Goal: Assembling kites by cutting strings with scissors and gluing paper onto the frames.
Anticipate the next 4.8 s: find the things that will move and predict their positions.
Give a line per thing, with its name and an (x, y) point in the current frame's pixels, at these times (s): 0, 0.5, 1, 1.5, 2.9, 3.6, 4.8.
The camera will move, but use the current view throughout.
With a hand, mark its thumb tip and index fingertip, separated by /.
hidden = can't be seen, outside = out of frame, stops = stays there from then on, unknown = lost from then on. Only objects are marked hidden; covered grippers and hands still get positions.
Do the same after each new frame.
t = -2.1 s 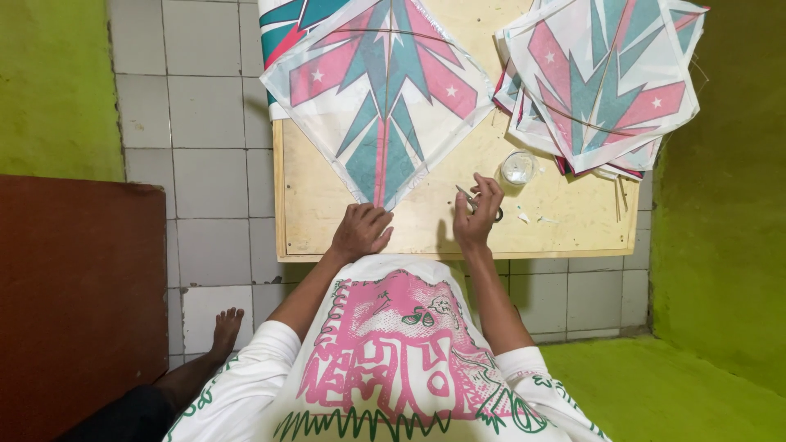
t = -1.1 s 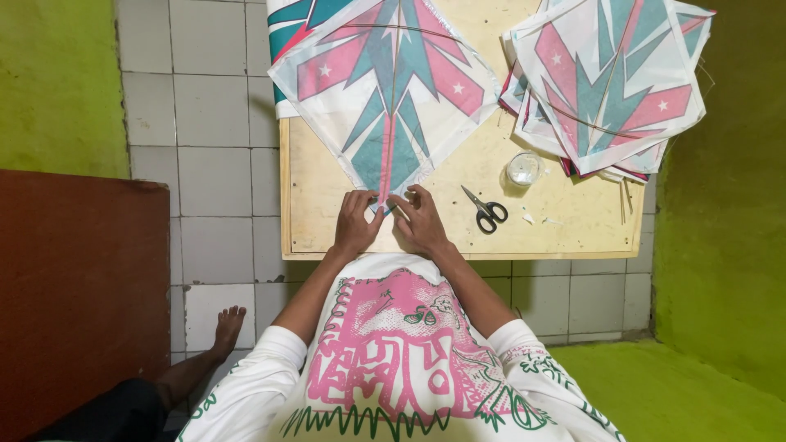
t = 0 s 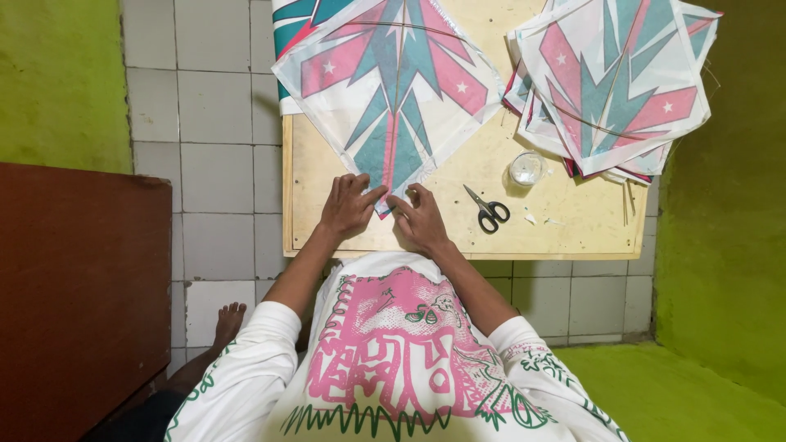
left hand: (368, 204)/(384, 190) (368, 204)/(385, 190) (368, 204)/(387, 190) (369, 206)/(387, 189) (378, 196)/(395, 173) stops
right hand: (401, 213)/(388, 197) (402, 209)/(392, 195) (404, 206)/(398, 185) (403, 204)/(399, 181) (483, 187)/(497, 177) (397, 216)/(397, 196) (397, 220)/(395, 202)

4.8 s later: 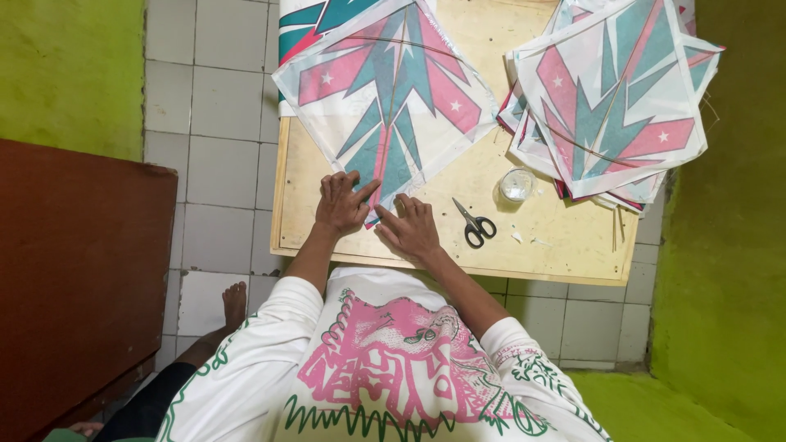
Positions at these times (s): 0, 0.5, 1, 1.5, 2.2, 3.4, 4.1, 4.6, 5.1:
right hand: (378, 227)/(378, 209) (384, 218)/(387, 198) (379, 227)/(379, 206) (389, 217)/(387, 200) (497, 202)/(515, 192) (395, 213)/(401, 193) (401, 203)/(407, 188) (401, 202)/(409, 182) (510, 193)/(527, 189)

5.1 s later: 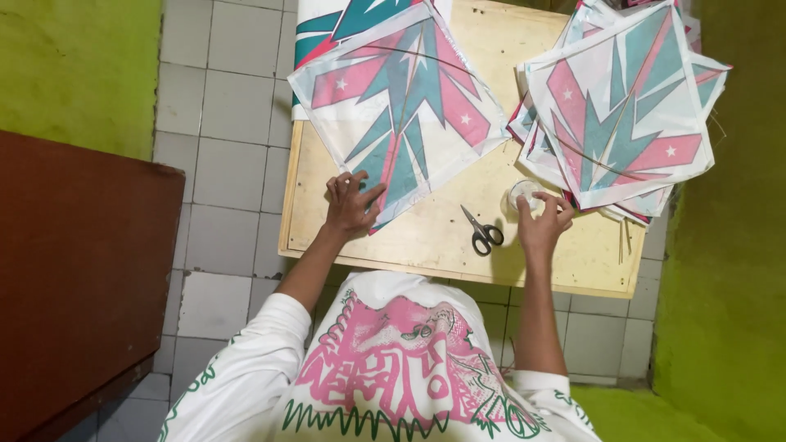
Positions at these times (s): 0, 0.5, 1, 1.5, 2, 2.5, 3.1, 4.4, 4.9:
left hand: (376, 203)/(385, 188) (388, 173)/(388, 170) (382, 181)/(379, 184) (382, 181)/(370, 167) (382, 181)/(366, 163) stops
right hand: (517, 201)/(533, 198) (501, 203)/(518, 204) (507, 199)/(524, 192) (409, 216)/(416, 204) (409, 217)/(413, 201) (438, 205)/(452, 185) (499, 202)/(512, 205) (404, 216)/(413, 203) (406, 216)/(420, 200)

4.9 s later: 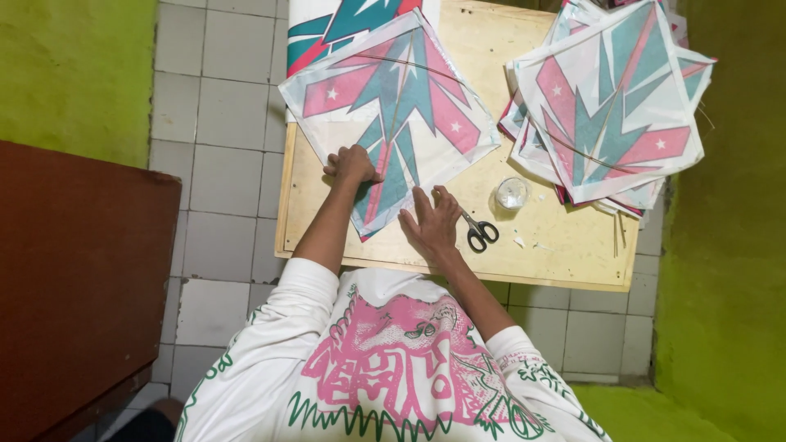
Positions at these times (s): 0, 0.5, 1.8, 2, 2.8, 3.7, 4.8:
right hand: (402, 211)/(415, 196) (399, 214)/(405, 200) (404, 212)/(406, 197) (399, 216)/(400, 200) (393, 222)/(394, 203) (412, 205)/(419, 185) (411, 203)/(422, 183)

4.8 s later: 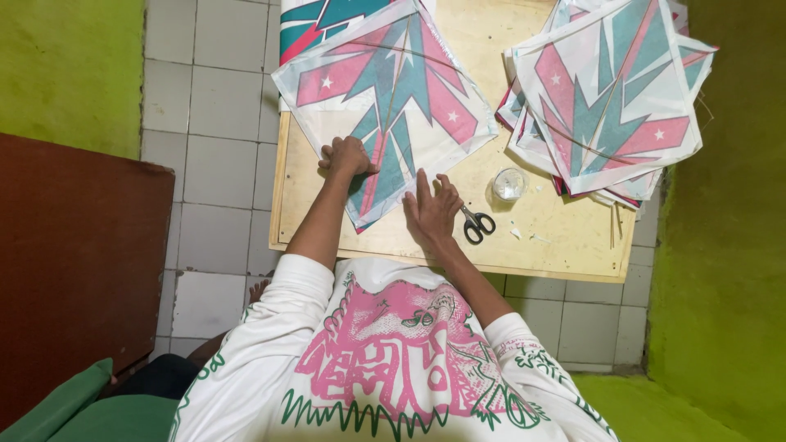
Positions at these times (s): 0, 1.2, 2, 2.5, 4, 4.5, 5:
pink and teal paper kite: (386, 107) (385, 108) (380, 121) stops
right hand: (408, 194)/(419, 175) (488, 184)/(506, 175) (495, 193)/(508, 195) (420, 203)/(427, 184) (490, 194)/(506, 194) (489, 192)/(513, 192) (403, 209)/(411, 191)

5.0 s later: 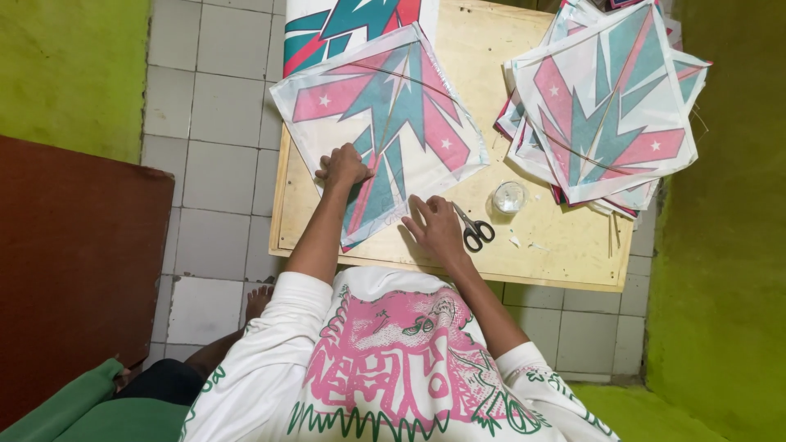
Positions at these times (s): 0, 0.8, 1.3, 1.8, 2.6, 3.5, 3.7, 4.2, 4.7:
right hand: (405, 216)/(413, 199) (402, 215)/(413, 199) (406, 213)/(416, 198) (413, 210)/(419, 193) (408, 216)/(411, 199) (397, 225)/(397, 203) (405, 220)/(405, 202) (384, 235)/(379, 209) (415, 214)/(425, 191)

